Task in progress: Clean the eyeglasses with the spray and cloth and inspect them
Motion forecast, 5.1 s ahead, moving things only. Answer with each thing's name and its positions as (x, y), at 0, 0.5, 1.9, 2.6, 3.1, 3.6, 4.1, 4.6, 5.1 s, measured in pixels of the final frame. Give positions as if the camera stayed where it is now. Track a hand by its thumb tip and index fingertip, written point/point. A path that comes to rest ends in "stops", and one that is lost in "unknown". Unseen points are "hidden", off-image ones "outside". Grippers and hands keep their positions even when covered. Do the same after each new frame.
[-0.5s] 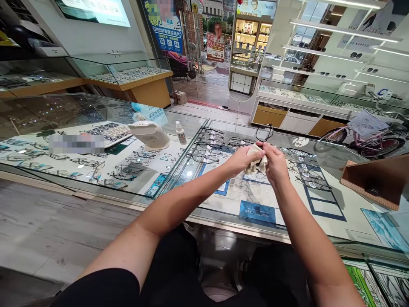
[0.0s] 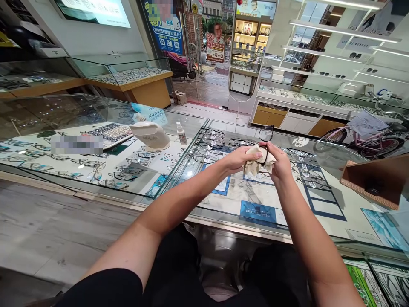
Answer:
black-framed eyeglasses: (265, 143) (265, 143) (288, 135) (292, 135) (285, 136) (272, 141) (270, 143) (274, 141) (283, 141)
beige cleaning cloth: (259, 159) (253, 157) (259, 161) (267, 186) (258, 151) (265, 153) (261, 159) (261, 180) (264, 197)
left hand: (265, 155)/(264, 156) (265, 145)/(261, 156) (266, 149)/(266, 159) (277, 181)/(273, 180) (264, 148)/(258, 144) (268, 155)/(266, 150) (266, 155)/(265, 152) (269, 178)/(269, 177) (269, 178)/(260, 183)
right hand: (267, 142)/(261, 143) (262, 145)/(257, 146) (297, 133)/(288, 134) (299, 133)/(289, 134) (284, 137)/(277, 139) (270, 141)/(265, 142) (269, 142)/(263, 145) (276, 139)/(270, 143) (289, 135)/(283, 142)

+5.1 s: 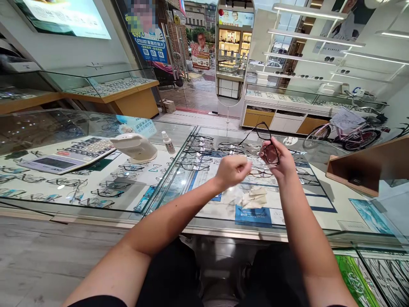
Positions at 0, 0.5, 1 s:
black-framed eyeglasses: (267, 142) (258, 155) (247, 143)
left hand: (258, 180)/(250, 185) (254, 159)/(244, 137) (242, 141)/(233, 133)
right hand: (271, 137)/(268, 143) (258, 150)/(258, 157) (275, 133)/(252, 149)

